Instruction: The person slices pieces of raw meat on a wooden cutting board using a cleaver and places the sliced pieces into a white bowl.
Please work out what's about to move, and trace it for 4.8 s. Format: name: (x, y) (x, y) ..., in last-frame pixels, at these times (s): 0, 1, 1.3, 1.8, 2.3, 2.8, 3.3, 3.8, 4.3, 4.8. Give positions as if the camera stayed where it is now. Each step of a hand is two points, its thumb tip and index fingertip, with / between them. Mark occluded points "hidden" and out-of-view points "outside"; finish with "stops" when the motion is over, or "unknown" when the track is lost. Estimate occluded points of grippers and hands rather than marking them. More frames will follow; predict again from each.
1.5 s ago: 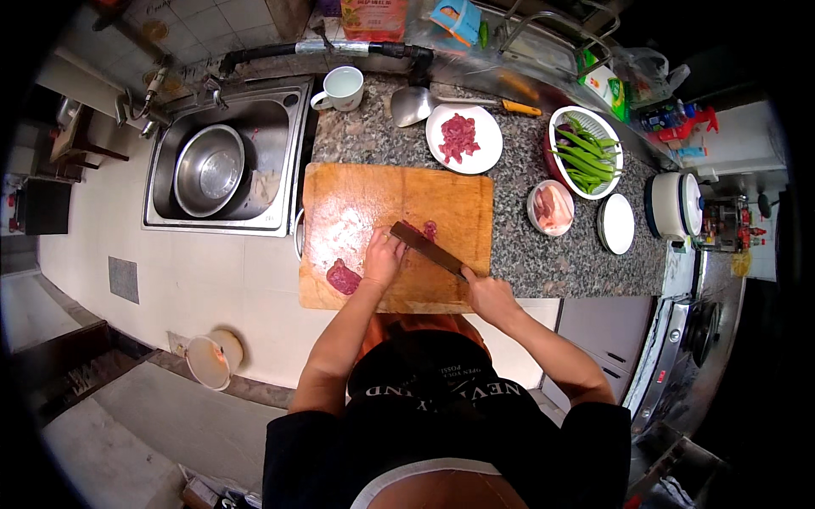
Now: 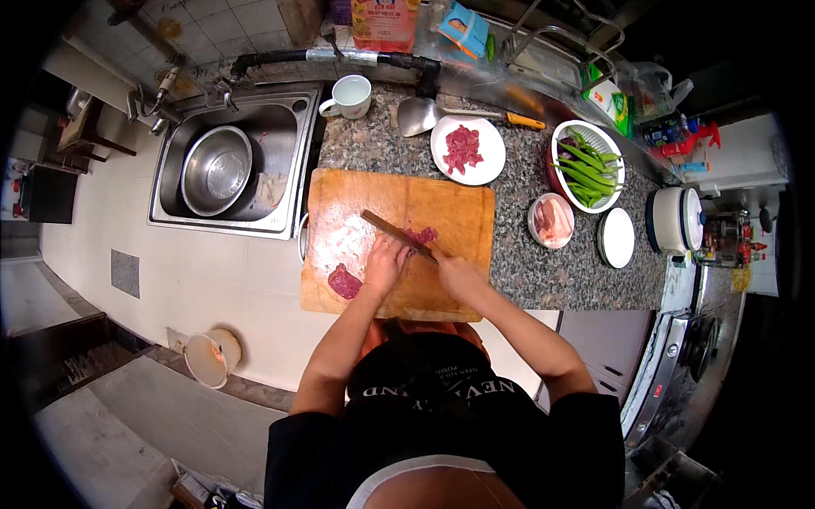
steel cleaver: (400, 235) (416, 251) (409, 241) (408, 249) (414, 251) (405, 251) stops
piece of raw red meat: (406, 251) (402, 264) (406, 260) (402, 263) (402, 261) (402, 267) (403, 262) (403, 265) (398, 264) (395, 261)
left hand: (405, 248)/(404, 242) (405, 258)/(406, 249) (405, 256)/(405, 249) (402, 258)/(404, 249) (401, 258)/(401, 254) (402, 259)/(404, 249) (400, 260)/(399, 256) (401, 261)/(403, 254) (395, 258)/(396, 252) (394, 260)/(394, 251)
right hand: (445, 268)/(437, 251) (460, 283)/(453, 269) (454, 274)/(447, 261) (456, 284)/(448, 270) (465, 287)/(458, 273) (450, 283)/(443, 269) (459, 283)/(452, 270) (448, 282)/(439, 267) (456, 289)/(448, 274) (443, 285)/(436, 272)

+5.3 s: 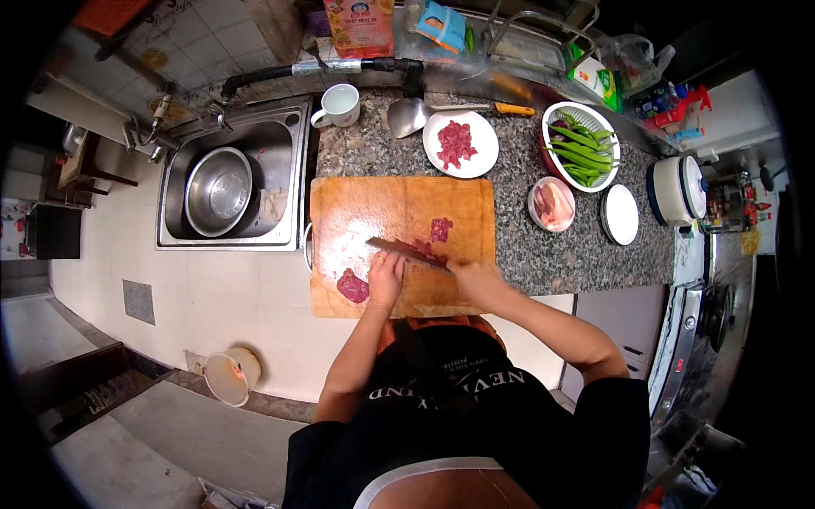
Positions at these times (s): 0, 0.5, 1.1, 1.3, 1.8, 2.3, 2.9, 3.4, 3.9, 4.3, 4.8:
steel cleaver: (410, 253) (413, 259) (412, 257) (386, 248) (404, 243) (399, 254) (414, 260) (399, 253) (412, 261) (410, 262) (400, 240)
right hand: (463, 277)/(453, 265) (460, 280)/(453, 272) (464, 283)/(454, 270) (440, 272)/(429, 260) (456, 271)/(449, 258) (445, 278)/(437, 267) (469, 288)/(461, 280) (448, 275)/(444, 267) (466, 288)/(461, 278) (463, 291)/(455, 280) (448, 265)/(443, 258)

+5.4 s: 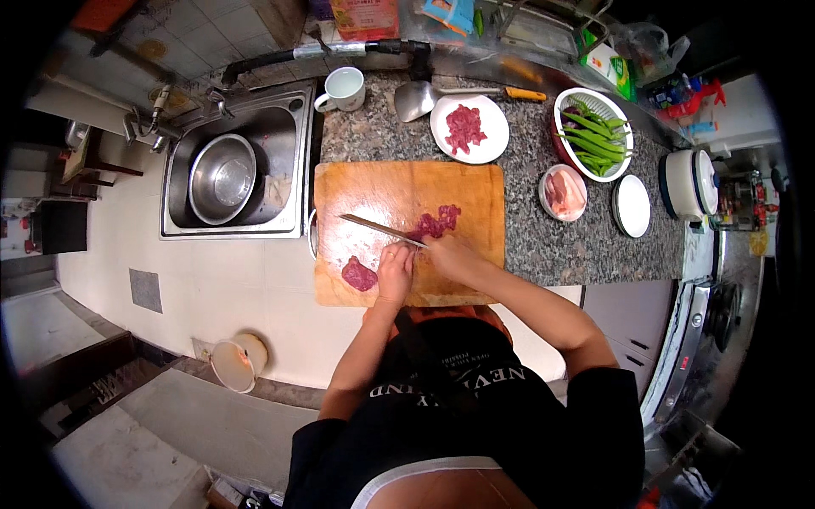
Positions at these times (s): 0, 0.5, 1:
steel cleaver: (385, 230) (378, 237) (419, 250)
right hand: (436, 252)/(429, 244) (431, 260)/(424, 250) (464, 274)/(462, 263)

